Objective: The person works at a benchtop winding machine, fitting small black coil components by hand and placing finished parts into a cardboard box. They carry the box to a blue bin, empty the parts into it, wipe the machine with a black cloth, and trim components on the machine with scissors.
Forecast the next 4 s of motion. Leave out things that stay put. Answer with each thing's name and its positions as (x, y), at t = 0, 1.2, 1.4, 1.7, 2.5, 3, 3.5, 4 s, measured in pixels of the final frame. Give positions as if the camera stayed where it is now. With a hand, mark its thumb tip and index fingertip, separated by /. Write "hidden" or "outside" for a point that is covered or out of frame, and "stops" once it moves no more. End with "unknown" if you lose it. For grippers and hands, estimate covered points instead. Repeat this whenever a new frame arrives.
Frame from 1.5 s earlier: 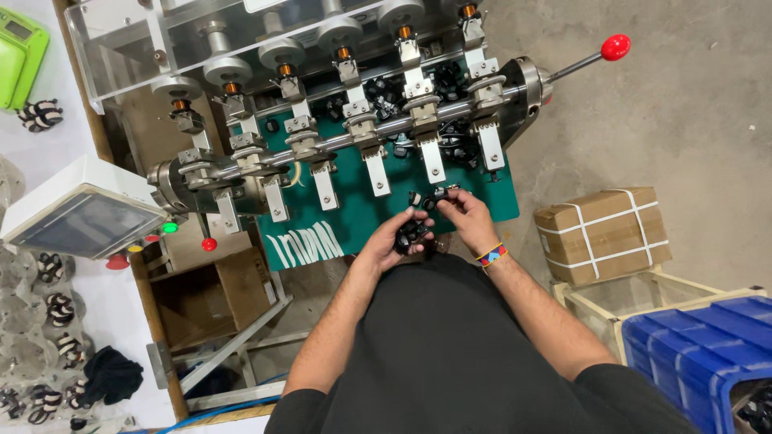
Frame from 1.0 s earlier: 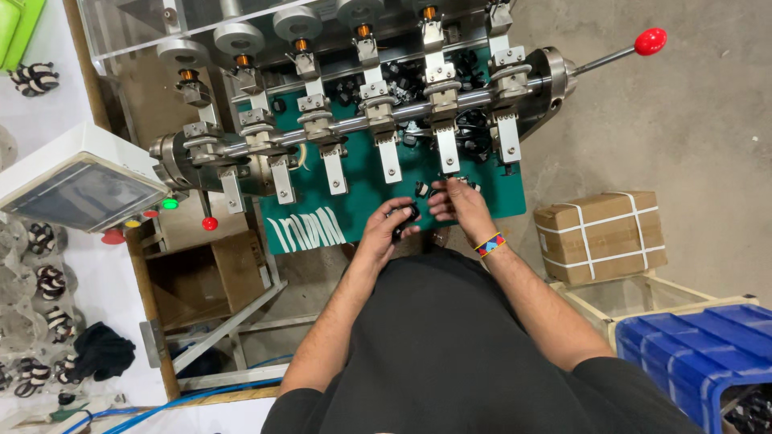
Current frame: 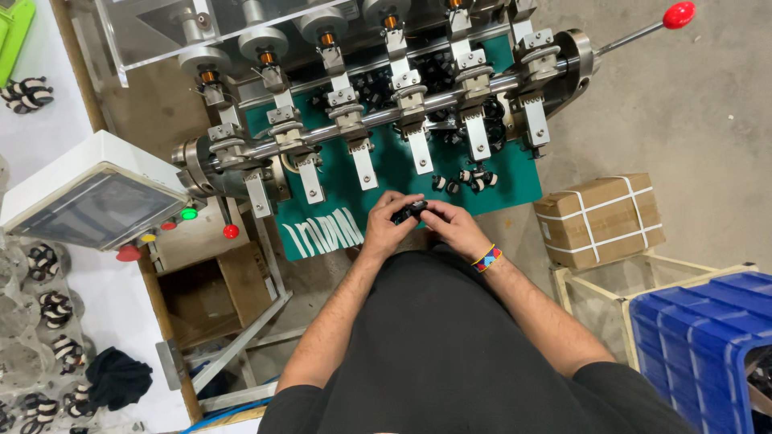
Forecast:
small black bobbin: hidden (379, 215) (378, 204) (372, 195) stops
small black bobbin: hidden hidden hidden hidden (328, 223) (330, 207) (315, 206) (315, 206)
small black bobbin: hidden hidden hidden hidden (303, 252) (300, 256) (287, 237) (268, 222)
left hand: (420, 218)/(419, 196) (386, 222)/(381, 206) (374, 226)/(364, 208) (352, 236)/(348, 224) (314, 224)/(330, 227) (315, 238)/(323, 245) (302, 226)/(309, 249) (278, 250)/(295, 258)
right hand: (428, 215)/(418, 209) (390, 224)/(388, 217) (387, 210)/(386, 205) (390, 200)/(387, 194) (350, 223)/(347, 219) (345, 209)/(343, 210) (313, 238)/(314, 229) (300, 215)/(297, 215)

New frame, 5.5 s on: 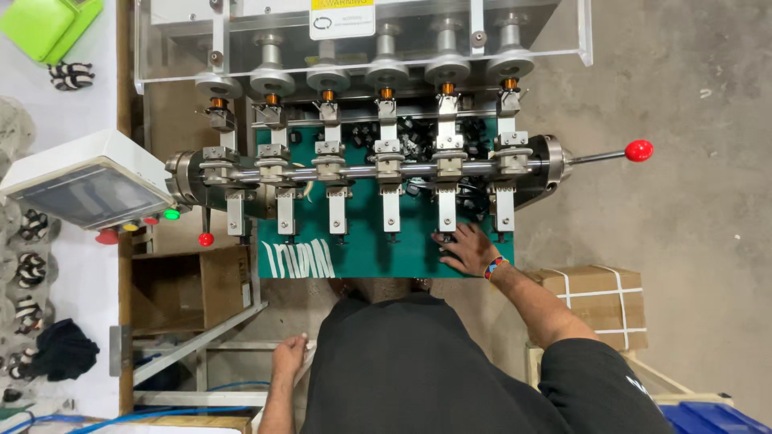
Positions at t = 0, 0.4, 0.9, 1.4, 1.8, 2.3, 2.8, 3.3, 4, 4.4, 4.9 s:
bunch of taped black coils: (456, 239) (445, 242) (411, 248) (250, 414) outside hidden hidden hidden hidden outside outside
left hand: (309, 326)/(309, 338) (321, 359)/(323, 381) (316, 366)/(313, 373) (286, 428)/(290, 422) outside (323, 401)/(320, 393) (414, 411)/(404, 410) outside/(505, 421) outside outside outside
right hand: (442, 259)/(434, 236) (436, 253)/(431, 238) (402, 254)/(405, 239) (267, 422)/(249, 414) outside (475, 379)/(490, 371) outside outside outside outside outside/(513, 387)

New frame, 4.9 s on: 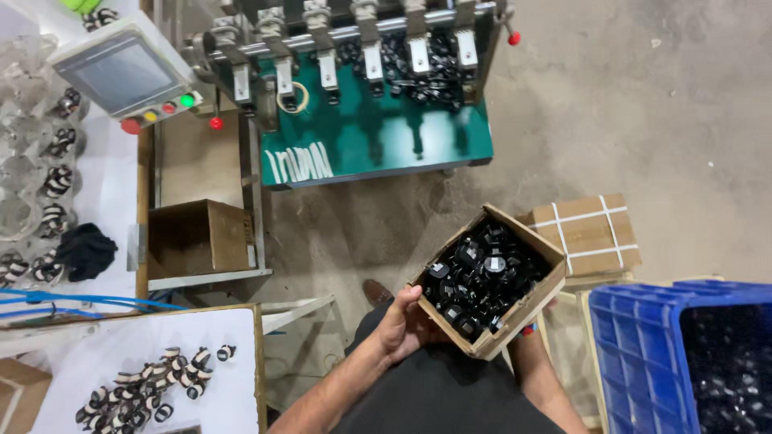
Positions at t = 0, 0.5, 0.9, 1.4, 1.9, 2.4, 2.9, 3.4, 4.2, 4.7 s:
small open cardboard box with white tape: (489, 282) (440, 210) (425, 169) (412, 146) (366, 114) (349, 110) (347, 101) (360, 108) (370, 105) (393, 113)
roll of beige tape: (292, 96) (292, 96) (292, 96) (292, 112) (292, 128) (278, 155) (286, 148) (288, 129) (288, 122) (280, 94)
batch of black plastic bobbins: (482, 277) (446, 208) (423, 168) (412, 148) (381, 109) (343, 90) stops
left hand: (418, 287)/(454, 285) (377, 207)/(416, 224) (366, 177)/(383, 202) (305, 124)/(302, 109) (299, 144)/(300, 138) (282, 175)/(285, 172) (286, 169)/(290, 165) (292, 154)/(292, 147) (293, 147)/(294, 140) (291, 129)/(302, 114)
right hand: (535, 276)/(507, 248) (497, 250)/(486, 219) (457, 204)/(447, 187) (429, 179)/(426, 182) (387, 148)/(390, 153) (371, 135)/(378, 145) (375, 127)/(384, 140) (386, 132)/(410, 148) (390, 125)/(404, 134) (409, 128)/(436, 150)

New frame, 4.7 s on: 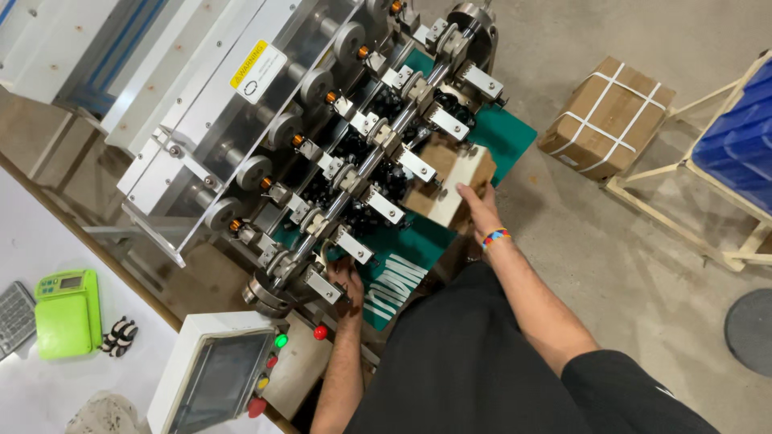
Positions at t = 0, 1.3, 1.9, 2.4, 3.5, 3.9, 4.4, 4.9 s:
small open cardboard box with white tape: (449, 183) (606, 164) outside outside outside outside outside outside
left hand: (355, 267)/(354, 248) (509, 241)/(502, 238) (649, 137)/(628, 137) outside outside outside outside outside
right hand: (456, 178)/(478, 170) (653, 170)/(607, 170) outside outside outside outside outside outside

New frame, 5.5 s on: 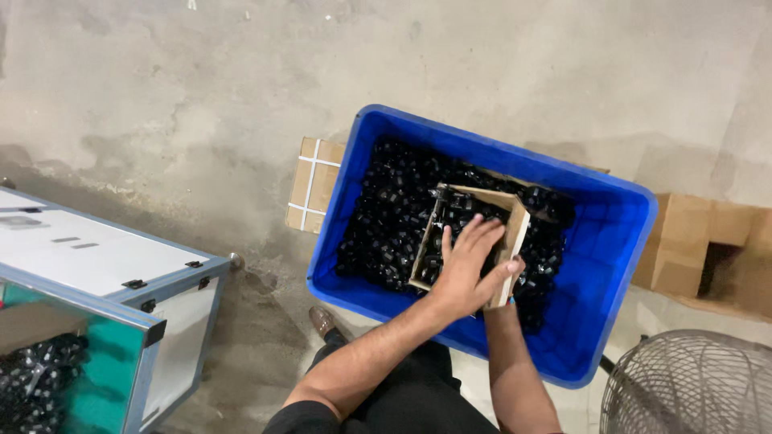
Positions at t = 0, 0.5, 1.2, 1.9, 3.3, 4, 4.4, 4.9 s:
small open cardboard box with white tape: (473, 245) (407, 276) (200, 347) (138, 353) (133, 359) (213, 324) (463, 255) hidden
batch of black plastic bobbins: (458, 229) (375, 297) (111, 402) (30, 404) (42, 413) stops
left hand: (510, 267)/(501, 231) (322, 292)/(310, 254) (91, 415)/(96, 409) (68, 433)/(86, 415) (91, 424)/(100, 410) (90, 415)/(106, 400) (102, 424)/(116, 413) (114, 410)/outside
right hand: (523, 240)/(495, 212) (430, 279)/(407, 248) (122, 396)/(129, 373) (36, 422)/(90, 372) (25, 423)/(102, 369) (145, 377)/(142, 353) (377, 386)/(378, 330) (112, 401)/(95, 352)

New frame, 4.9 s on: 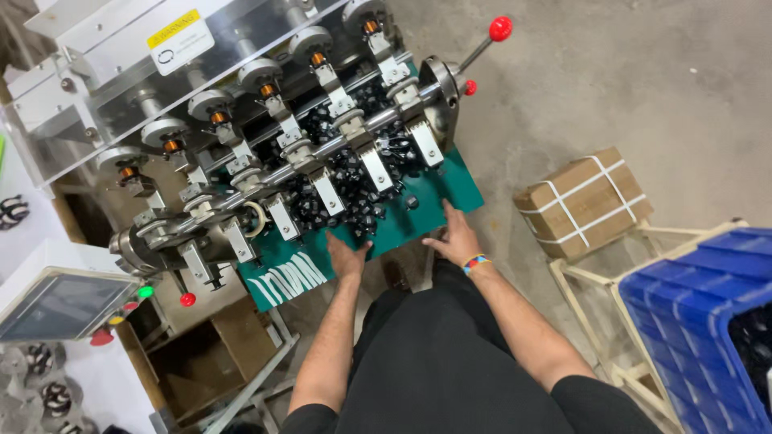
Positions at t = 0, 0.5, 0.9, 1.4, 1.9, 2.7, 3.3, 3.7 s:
batch of black plastic bobbins: (358, 199) (360, 193) (350, 174) (336, 174) stops
left hand: (375, 235)/(322, 220) (380, 205)/(376, 208) (353, 175)/(342, 170) (318, 195)/(309, 189) (336, 232)/(339, 216) (330, 249)/(334, 243) unknown
right hand: (418, 239)/(444, 190) (367, 203)/(397, 157) (340, 176)/(351, 156) (325, 153)/(332, 123) (347, 227)/(327, 212) (506, 312)/(523, 323) outside (438, 50)/(456, 32)

